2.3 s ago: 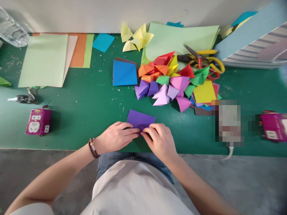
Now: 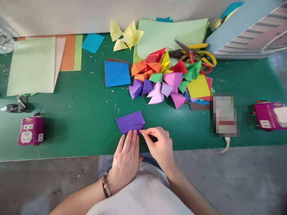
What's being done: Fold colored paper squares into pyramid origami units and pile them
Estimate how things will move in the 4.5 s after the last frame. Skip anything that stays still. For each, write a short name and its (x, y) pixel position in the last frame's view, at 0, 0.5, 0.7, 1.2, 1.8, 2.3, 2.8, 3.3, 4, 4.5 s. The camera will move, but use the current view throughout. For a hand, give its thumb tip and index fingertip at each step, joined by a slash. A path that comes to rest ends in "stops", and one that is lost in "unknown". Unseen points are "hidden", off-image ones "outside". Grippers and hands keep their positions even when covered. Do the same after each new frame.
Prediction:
purple origami paper: (131, 123) (131, 123) (131, 123) (131, 123) (137, 125) (139, 126) (137, 125) stops
left hand: (143, 154)/(138, 136) (143, 154)/(139, 137) (143, 154)/(138, 136) (139, 153)/(137, 133) (136, 153)/(137, 139) (135, 152)/(135, 135) (133, 155)/(135, 138) (133, 155)/(138, 139) (133, 155)/(137, 139) (134, 151)/(138, 139)
right hand: (144, 132)/(145, 135) (147, 123)/(150, 126) (148, 123)/(148, 122) (141, 133)/(144, 138) (155, 120)/(144, 120) (150, 138)/(144, 138) (140, 132)/(143, 132) (139, 128)/(143, 132) (138, 127)/(143, 131) (141, 128)/(142, 126)

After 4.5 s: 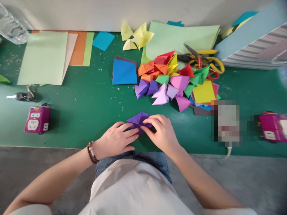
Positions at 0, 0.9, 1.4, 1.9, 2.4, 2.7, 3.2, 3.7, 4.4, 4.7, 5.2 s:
left hand: (134, 148)/(140, 136) (133, 146)/(140, 131) (145, 157)/(141, 135) (145, 154)/(141, 136) (143, 154)/(141, 136) (143, 153)/(142, 136) (132, 153)/(138, 136) (134, 150)/(137, 134) (134, 155)/(136, 137) (136, 156)/(137, 138) (140, 158)/(140, 137)
right hand: (144, 126)/(145, 125) (137, 137)/(140, 142) (150, 136)/(148, 134) (149, 130)/(150, 131) (151, 128)/(151, 129) (154, 124)/(154, 125) (158, 124)/(149, 123) (155, 136)/(148, 138) (145, 129)/(147, 130) (143, 128)/(147, 129) (143, 128)/(148, 128)

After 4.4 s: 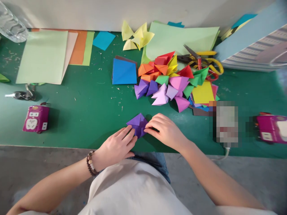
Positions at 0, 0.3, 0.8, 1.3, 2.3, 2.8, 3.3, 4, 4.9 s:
left hand: (133, 155)/(135, 137) (134, 156)/(136, 139) (139, 158)/(139, 137) (138, 155)/(139, 135) (138, 152)/(140, 133) (137, 151)/(140, 132) (137, 150)/(140, 132) (137, 152)/(140, 136) (137, 151)/(140, 136)
right hand: (144, 130)/(146, 131) (142, 128)/(146, 129) (142, 128)/(147, 128) (142, 128)/(147, 128) (144, 132)/(144, 134) (138, 141)/(138, 143) (140, 138)/(141, 142) (150, 135)/(147, 135) (158, 131)/(156, 130)

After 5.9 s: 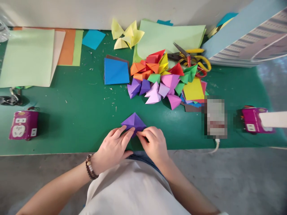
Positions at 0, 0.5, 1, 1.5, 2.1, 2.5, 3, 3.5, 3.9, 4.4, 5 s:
purple origami paper: (135, 124) (131, 124) (148, 73) (134, 30) (156, 25) (156, 29) (148, 42) (155, 55) (160, 55) (182, 54) hidden
left hand: (131, 150)/(135, 131) (132, 153)/(134, 137) (144, 71)/(146, 36) outside (129, 29)/(135, 7) outside/(110, 57) outside/(118, 56) (149, 27)/(155, 27) (146, 19)/(155, 32) unknown
right hand: (138, 133)/(139, 137) (141, 124)/(141, 123) (186, 40)/(167, 47) (149, 44)/outside unknown

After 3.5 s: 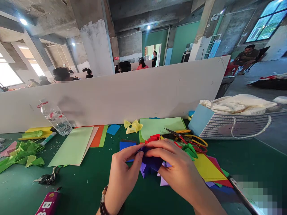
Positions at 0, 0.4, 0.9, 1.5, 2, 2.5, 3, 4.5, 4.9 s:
purple origami paper: (149, 159) (151, 160) (156, 165) (137, 170) (136, 164) (150, 161) (147, 153) (146, 160) (150, 160)
left hand: (143, 152)/(147, 147) (141, 151)/(147, 150) (146, 162)/(156, 157) (140, 162)/(140, 159) (137, 159)/(139, 160) (144, 156)/(149, 166) (142, 152)/(147, 159) (146, 161)/(149, 144) (140, 153)/(140, 166)
right hand: (159, 157)/(147, 156) (162, 158)/(155, 158) (164, 159)/(156, 148) (145, 177)/(143, 155) (143, 171)/(143, 154) (154, 152)/(148, 150) (157, 150)/(148, 145) (153, 152)/(148, 152) (155, 149)/(152, 151)

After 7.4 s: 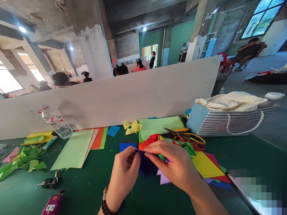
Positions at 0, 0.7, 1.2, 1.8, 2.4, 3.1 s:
left hand: (139, 153)/(138, 163) (137, 152)/(146, 153) (141, 151)/(145, 151) (141, 156)/(146, 155) (141, 158)/(149, 160) (141, 158)/(144, 155)
right hand: (149, 153)/(146, 153) (147, 159)/(143, 149) (151, 155)/(146, 152) (152, 154)/(147, 153) (153, 153)/(149, 159) (154, 154)/(154, 159)

